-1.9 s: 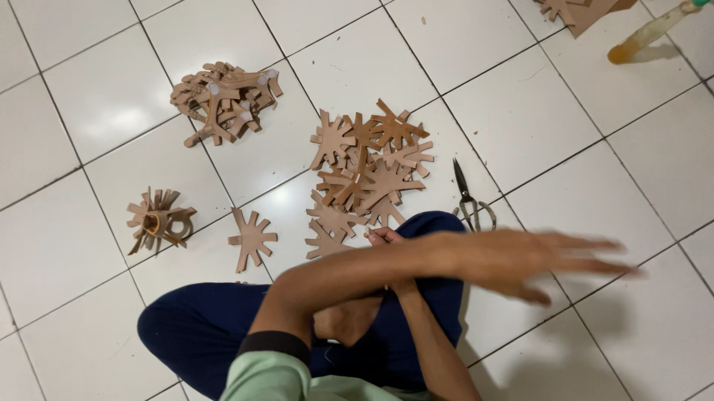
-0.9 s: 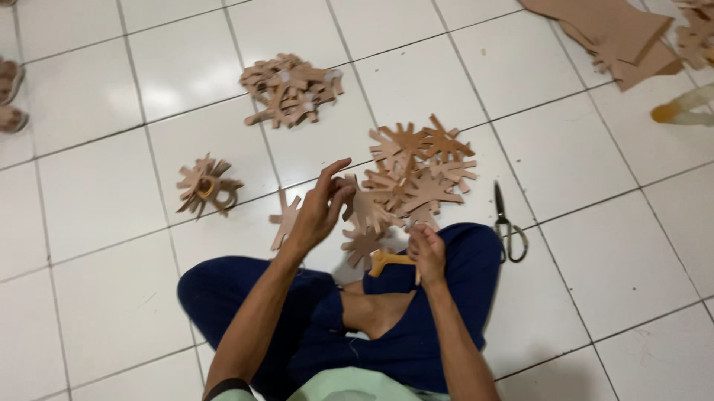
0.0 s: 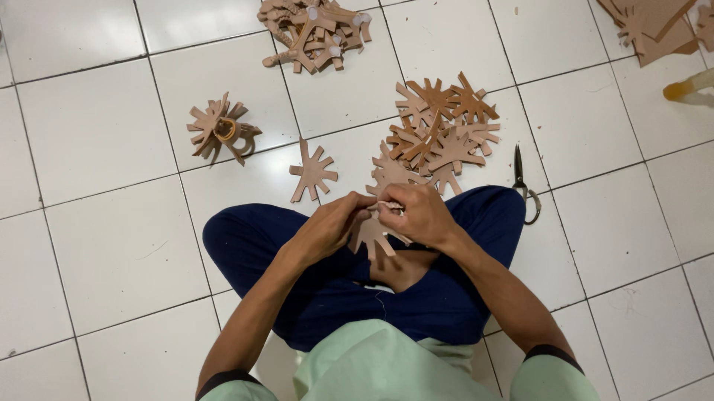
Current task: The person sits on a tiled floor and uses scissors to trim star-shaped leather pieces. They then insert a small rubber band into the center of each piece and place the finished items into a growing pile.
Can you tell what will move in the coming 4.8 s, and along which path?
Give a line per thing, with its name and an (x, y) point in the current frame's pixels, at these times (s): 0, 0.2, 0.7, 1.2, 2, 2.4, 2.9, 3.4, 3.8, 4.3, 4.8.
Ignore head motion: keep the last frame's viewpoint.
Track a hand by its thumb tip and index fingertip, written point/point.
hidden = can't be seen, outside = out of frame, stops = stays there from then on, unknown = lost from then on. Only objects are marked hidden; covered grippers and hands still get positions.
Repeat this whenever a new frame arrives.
tan leather Y-ended strap: (399, 223) (395, 230) (384, 234) (394, 241) (377, 241) (377, 236) (376, 235) (366, 238) (366, 243) (371, 249) (380, 252)
star-shaped leather piece: (371, 228) (371, 225) (365, 222) (363, 242) (353, 232) (353, 228) (351, 226) (348, 233) (349, 235) (351, 241) (351, 235)
left hand: (367, 216)/(370, 203) (364, 209)/(359, 193) (363, 208)/(360, 207) (353, 220)/(354, 212) (347, 214)/(346, 199) (348, 216)/(345, 199) (338, 214)/(338, 194) (336, 213)/(340, 202) stops
right hand: (381, 209)/(382, 207) (378, 211)/(377, 211) (369, 203)/(371, 197) (363, 220)/(368, 209) (354, 213)/(353, 208) (356, 212)/(357, 202) (356, 208)/(353, 204) (352, 213)/(351, 206) (349, 216)/(350, 209) (340, 226)/(338, 202) (342, 224)/(345, 209)

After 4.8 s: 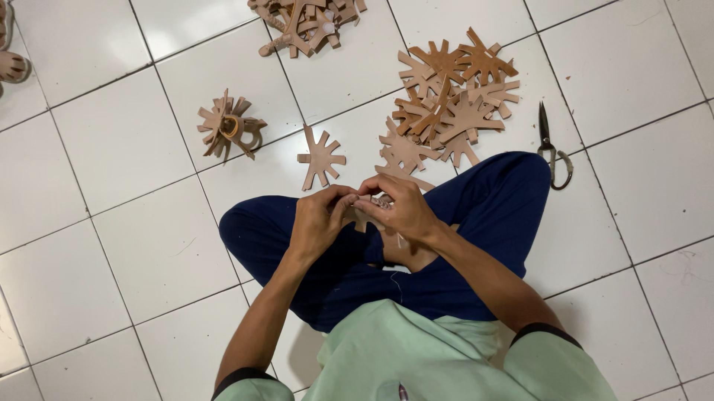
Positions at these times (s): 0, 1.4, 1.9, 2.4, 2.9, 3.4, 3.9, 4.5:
tan leather Y-ended strap: (397, 232) (403, 231) (391, 225) (410, 161) (404, 220) (380, 178) (368, 172) (369, 173)
star-shaped leather piece: (364, 218) (370, 229) (357, 225) (357, 214) (360, 219) (395, 201) (391, 209) (382, 222)
left hand: (352, 196)/(351, 190) (352, 196)/(354, 194) (346, 198)/(342, 191) (343, 187)/(341, 178) (342, 185)/(341, 157) (377, 181)/(377, 163) (353, 164)/(363, 148) (367, 183)/(356, 157)
right hand: (356, 207)/(359, 192) (363, 208)/(368, 198) (357, 213)/(361, 194) (365, 192)/(361, 179) (367, 195)/(359, 186) (418, 165)/(406, 159) (405, 176)/(396, 163) (383, 183)/(385, 176)

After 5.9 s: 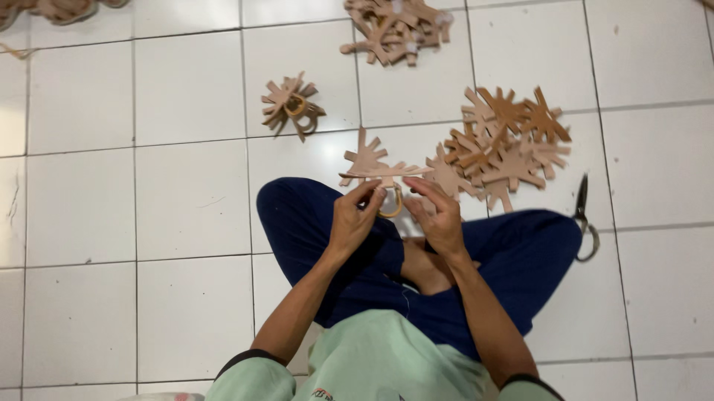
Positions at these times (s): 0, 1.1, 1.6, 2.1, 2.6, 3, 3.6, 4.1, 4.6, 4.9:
tan leather Y-ended strap: (389, 204) (301, 104) stops
star-shaped leather piece: (385, 174) (285, 97) (285, 97) (285, 97) (285, 97) (285, 97) hidden hidden hidden hidden
tan leather Y-ended strap: (377, 36) (376, 39) (404, 55) (452, 233) (412, 244) (426, 253) (475, 254) (475, 237) (460, 247) (455, 229)
star-shaped leather piece: (514, 167) (514, 167) (514, 167) (514, 167) (514, 167) (514, 167) (497, 163) (451, 195) (419, 225) (419, 214)
left hand: (382, 189)/(378, 178) (354, 66)/(352, 45) (374, 90)/(371, 81) (394, 221)/(394, 217) (381, 236)/(381, 227) (394, 232)/(396, 230) (486, 182)/(495, 176) (424, 173)/(429, 147) (410, 199)/(418, 185) (410, 198)/(416, 179)
right hand: (407, 201)/(409, 180) (410, 203)/(407, 193) (390, 200)/(398, 184) (396, 231)/(404, 211) (384, 243)/(384, 232) (397, 239)/(395, 234) (481, 232)/(478, 233) (480, 206)/(477, 209) (428, 206)/(425, 210) (420, 207)/(420, 208)

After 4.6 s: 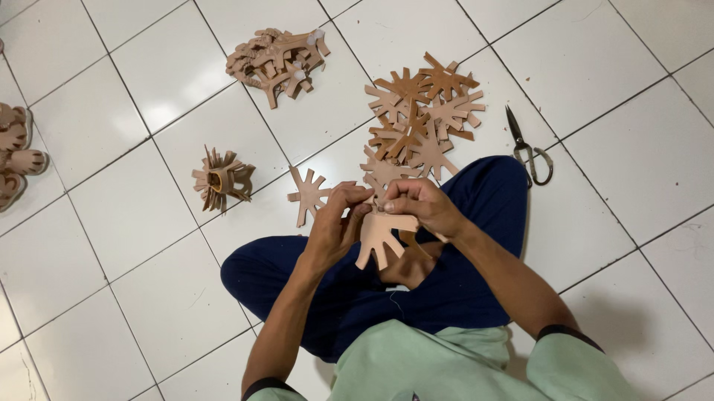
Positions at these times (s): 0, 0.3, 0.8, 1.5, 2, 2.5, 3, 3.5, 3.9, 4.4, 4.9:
tan leather Y-ended strap: (415, 236) (411, 219) (413, 227) (392, 225) (392, 240) (398, 238) (403, 242) (386, 229) (399, 241) (377, 224) (375, 224)
star-shaped leather piece: (379, 231) (377, 220) (382, 234) (377, 247) (383, 237) (388, 252) (383, 247) (371, 246) (386, 254) (368, 248) (359, 248)
left hand: (368, 207)/(368, 192) (368, 206)/(364, 187) (373, 215)/(372, 214) (369, 226)/(366, 213) (363, 221)/(365, 210) (369, 226)/(369, 222) (359, 218)/(360, 211) (354, 228)/(356, 224) (364, 228)/(362, 225) (353, 226)/(353, 218) (351, 221)/(351, 220)
right hand: (388, 205)/(388, 209) (384, 208)/(386, 208) (381, 211)/(385, 209) (379, 227)/(382, 215) (376, 227)/(371, 204) (376, 233)/(376, 224) (373, 235)/(369, 215) (373, 233)/(382, 223) (371, 239)/(377, 229) (363, 235)/(359, 214) (366, 229)/(358, 211)

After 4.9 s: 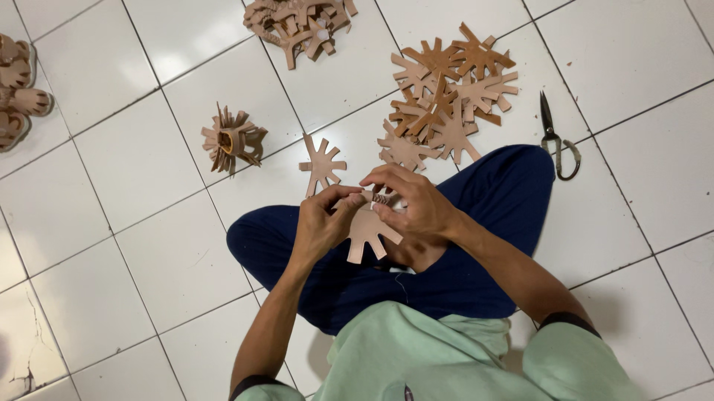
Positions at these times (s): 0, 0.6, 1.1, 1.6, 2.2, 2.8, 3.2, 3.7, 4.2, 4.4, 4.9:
tan leather Y-ended strap: (385, 203) (401, 219) (384, 199) (387, 196) (398, 228) (360, 174) (366, 181) (362, 181) (369, 195) (375, 186) (394, 191)
star-shaped leather piece: (367, 226) (372, 228) (365, 219) (368, 217) (380, 244) (387, 214) (381, 220) (336, 176) (348, 162) (352, 158) (387, 160)
left hand: (361, 197)/(361, 196) (350, 192)/(351, 189) (348, 193)/(337, 172) (353, 190)/(357, 177) (386, 217)/(382, 173) (359, 180)/(349, 160) (371, 194)/(360, 165) (382, 196)/(357, 180) (356, 180)/(357, 168) (372, 172)/(366, 163) (385, 172)/(383, 164)
right hand: (375, 207)/(369, 188) (368, 216)/(374, 204) (374, 203)/(371, 186) (374, 196)/(371, 179) (387, 205)/(376, 196) (387, 186)/(387, 176) (381, 187)/(386, 181) (384, 172)/(378, 156) (376, 181)/(366, 165) (381, 170)/(376, 151) (395, 177)/(395, 168)

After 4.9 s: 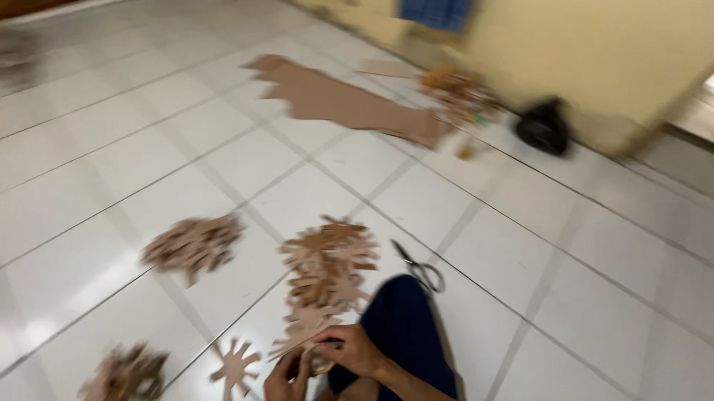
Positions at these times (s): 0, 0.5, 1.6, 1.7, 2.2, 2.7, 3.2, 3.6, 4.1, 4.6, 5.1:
tan leather Y-ended strap: (319, 362) (334, 350) (144, 367) (146, 365) (142, 365) (150, 365) (133, 376) stops
star-shaped leather piece: (303, 334) (321, 318) (120, 374) (120, 373) (117, 373) (119, 373) (111, 380) stops
tan leather Y-ended strap: (200, 250) (200, 250) (200, 250) (200, 250) (200, 250) (200, 250) (200, 250) (206, 250) (276, 305) (324, 373) (320, 399)
left hand: (309, 350)/(304, 344) (325, 319)/(323, 313) (138, 362)/(146, 376) (140, 367)/(145, 382) (161, 348)/(142, 357) (182, 351)/(159, 363) (217, 276)/(208, 275) (208, 242)/(210, 258) (291, 328)/(291, 322) (313, 380)/(313, 375) outside/(301, 391)
right hand: (318, 349)/(315, 341) (325, 340)/(323, 329) (341, 363)/(340, 350) (341, 363)/(341, 351) (337, 369)/(339, 357) (333, 376)/(334, 361) (312, 391)/(305, 380) outside/(310, 400) (292, 325)/(292, 294) (319, 392)/(310, 367) outside/(312, 393)

